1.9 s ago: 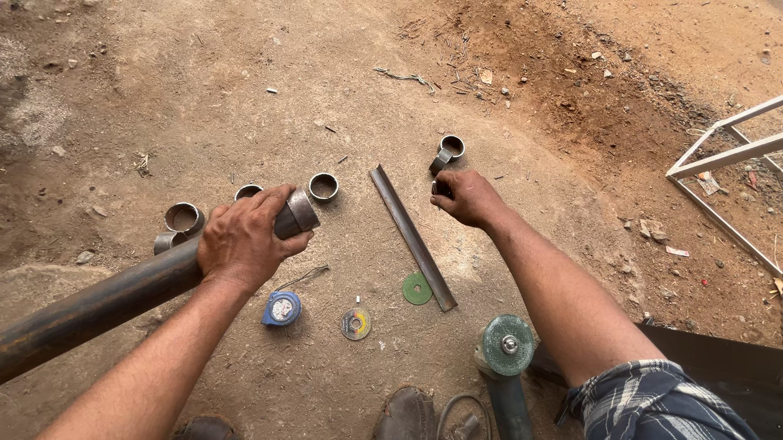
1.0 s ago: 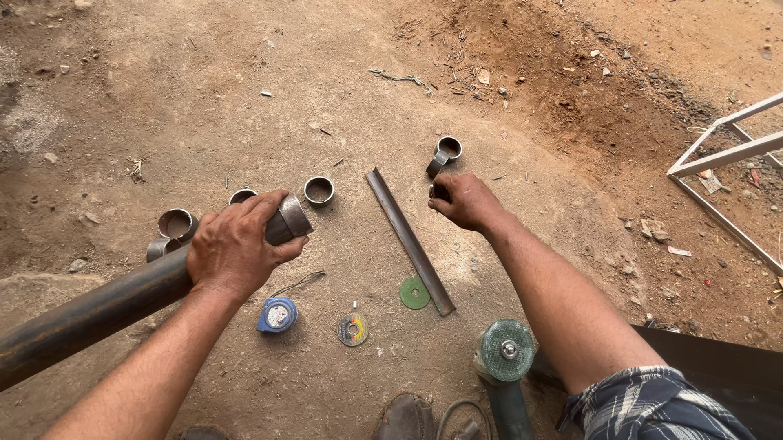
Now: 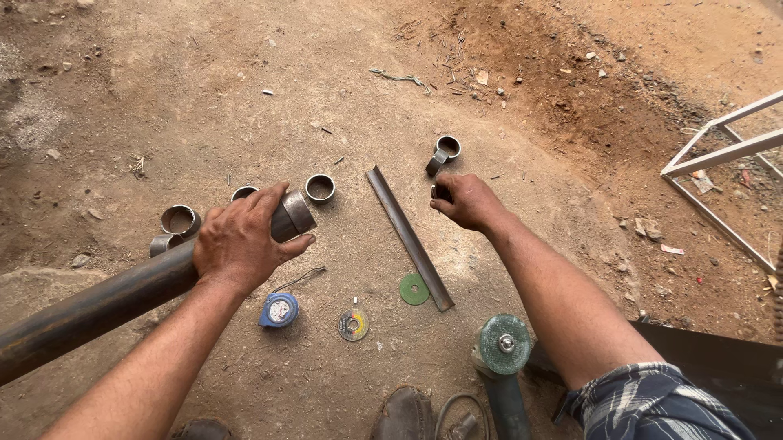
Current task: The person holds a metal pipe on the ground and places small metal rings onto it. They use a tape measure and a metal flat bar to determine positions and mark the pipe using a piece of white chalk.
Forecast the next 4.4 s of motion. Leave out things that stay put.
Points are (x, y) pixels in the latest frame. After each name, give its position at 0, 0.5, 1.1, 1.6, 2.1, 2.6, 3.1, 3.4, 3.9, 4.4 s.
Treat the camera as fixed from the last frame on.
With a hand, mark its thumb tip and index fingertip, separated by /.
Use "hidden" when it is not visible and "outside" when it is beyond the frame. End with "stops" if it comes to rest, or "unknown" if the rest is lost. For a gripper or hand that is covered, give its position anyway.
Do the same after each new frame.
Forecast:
long steel pipe: (138, 291) (106, 313) outside outside outside hidden hidden hidden hidden outside
short steel ring: (300, 213) (313, 209) (323, 233) (319, 239) (315, 234) (307, 245) stops
thin white chalk stick: (433, 192) (431, 166) (364, 178) (397, 273) (399, 302) (406, 300) (414, 300) (415, 307) (415, 307) (380, 295)
left hand: (310, 248)/(282, 189) (320, 245)/(289, 183) (223, 354)/(214, 298) (228, 342)/(218, 272) (222, 344)/(215, 281) (212, 277)/(261, 245) (265, 396)/(275, 328) (268, 368)/(275, 299) (257, 368)/(270, 291) (230, 309)/(231, 255)
right hand: (432, 205)/(437, 195) (427, 180)/(432, 178) (359, 197)/(369, 185) (406, 282)/(415, 277) (405, 310)/(411, 303) (408, 309)/(415, 299) (416, 313)/(425, 305) (419, 319)/(426, 308) (421, 320)/(426, 308) (374, 299)/(386, 297)

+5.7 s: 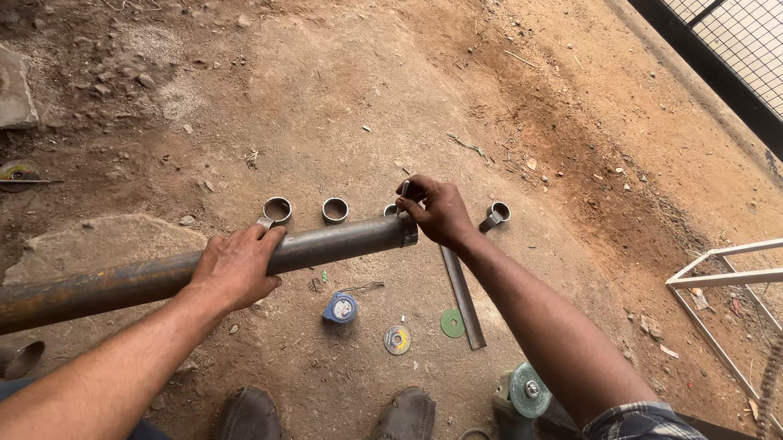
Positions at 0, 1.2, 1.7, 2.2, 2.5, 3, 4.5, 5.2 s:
long steel pipe: (206, 269) (195, 277) (199, 277) (196, 282) (191, 284) (198, 283) (199, 282) (234, 275)
thin white chalk stick: (403, 196) (429, 210) (464, 229) (473, 235) (474, 236) (487, 239) (423, 207) (485, 220)
left hand: (275, 287)/(278, 232) (277, 289)/(277, 233) (280, 289)/(280, 236) (285, 290)/(279, 234) (288, 287)/(282, 234) (288, 289)/(283, 236) (286, 287)/(282, 234) (292, 294)/(286, 231)
right hand: (398, 202)/(398, 193) (426, 220)/(425, 216) (460, 236)/(463, 233) (474, 248)/(475, 243) (473, 250)/(476, 245) (484, 251)/(485, 243) (417, 215)/(416, 213) (482, 227)/(486, 226)

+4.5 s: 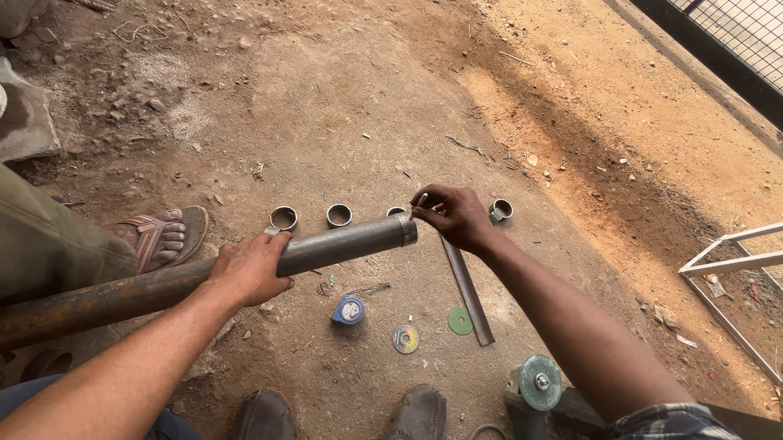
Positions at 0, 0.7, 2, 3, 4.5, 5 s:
long steel pipe: (206, 277) (224, 274) (272, 253) (269, 257) (228, 276) (225, 275)
thin white chalk stick: (420, 204) (483, 215) (556, 250) (559, 251) (419, 191) (414, 195)
left hand: (291, 287)/(286, 237) (297, 293)/(289, 234) (411, 247)/(396, 204) (402, 250)/(391, 204) (315, 251)/(329, 224) (313, 254)/(329, 224)
right hand: (414, 212)/(413, 210) (480, 221)/(484, 221) (555, 260)/(555, 257) (556, 261)/(559, 259) (414, 200)/(411, 196) (411, 204)/(407, 201)

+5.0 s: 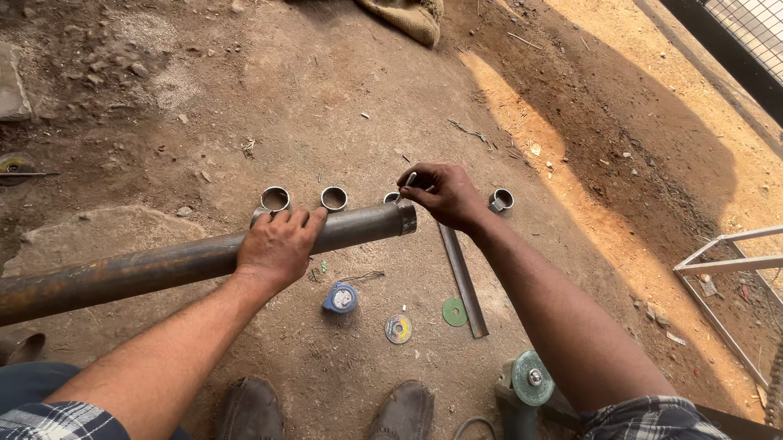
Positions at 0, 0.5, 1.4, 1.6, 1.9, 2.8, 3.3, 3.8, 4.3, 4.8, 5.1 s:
thin white chalk stick: (407, 183) (405, 192) (400, 210) (401, 205) (404, 191) (400, 200) (398, 200) (399, 201) (399, 198) (401, 190) (398, 191)
left hand: (299, 240)/(317, 209) (300, 237)/(318, 206) (295, 260)/(321, 214) (290, 260)/(316, 217) (301, 252)/(320, 203) (286, 243)/(320, 204) (298, 248)/(314, 203) (297, 262)/(312, 221) (295, 236)/(308, 217) (293, 240)/(307, 217) (297, 230)/(319, 200)
right hand: (404, 193)/(400, 190) (401, 198)/(395, 195) (401, 207)/(395, 207) (401, 205)/(396, 206) (405, 193)/(399, 189) (401, 201)/(395, 198) (399, 199)/(393, 196) (401, 199)/(396, 198) (400, 199)/(393, 196) (401, 193)/(394, 191) (397, 195)/(392, 190)

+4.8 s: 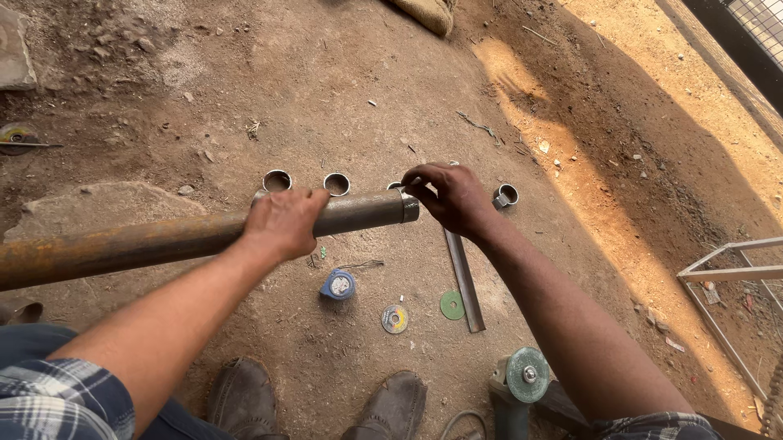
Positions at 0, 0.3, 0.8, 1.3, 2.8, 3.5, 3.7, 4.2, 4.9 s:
thin white chalk stick: (409, 185) (406, 185) (406, 194) (412, 182) (406, 193) (410, 182) (410, 185) (409, 188) (461, 180)
left hand: (296, 230)/(312, 208) (301, 220)/(325, 191) (297, 241)/(315, 212) (304, 218)/(328, 191) (299, 228)/(326, 197) (308, 241)/(330, 196) (314, 238)/(333, 193) (309, 224)/(325, 201) (306, 229)/(326, 202)
right hand: (409, 188)/(402, 185) (405, 189)/(399, 184) (406, 194)/(399, 192) (409, 188)/(403, 183) (406, 197)/(402, 194) (405, 186)/(402, 184) (405, 190)/(399, 186) (405, 191)/(400, 188) (455, 188)/(447, 188)

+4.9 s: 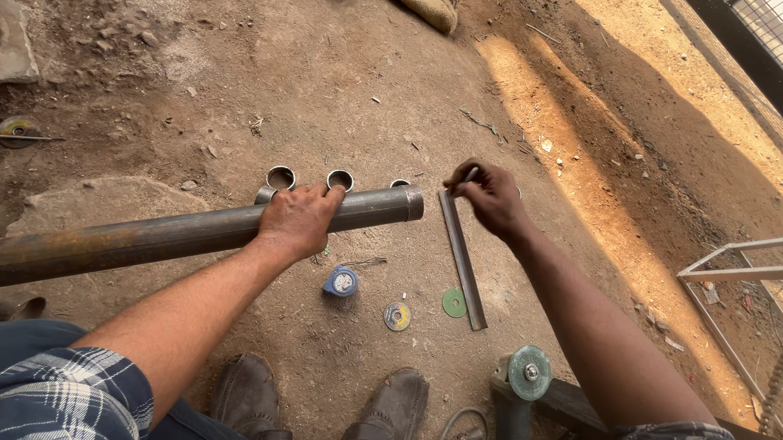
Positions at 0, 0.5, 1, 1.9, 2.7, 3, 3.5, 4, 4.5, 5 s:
long steel pipe: (210, 231) (229, 229) (227, 228) (215, 225) stops
short steel ring: (415, 203) (416, 200) (418, 202) (415, 290) (419, 179) (417, 178) (418, 175) (419, 175) (358, 199) (322, 205)
thin white chalk stick: (469, 177) hidden hidden hidden hidden (458, 203) (399, 193) (401, 229) (395, 242) (390, 255)
left hand: (313, 225)/(333, 198) (318, 227)/(338, 188) (320, 231)/(339, 190) (342, 277)/(369, 210) (418, 182)/(422, 155) (426, 183)/(417, 156) (422, 188)/(424, 148) (421, 191)/(422, 148) (355, 230)/(374, 170) (318, 230)/(328, 162)
right hand: (462, 185)/(454, 186) (420, 223)/(416, 177) (422, 221)/(413, 182) (412, 305)/(411, 276) (428, 207)/(431, 154) (463, 211)/(458, 225) (395, 216)/(390, 200) (402, 232)/(402, 240) (402, 314)/(396, 315) (389, 263)/(376, 250)

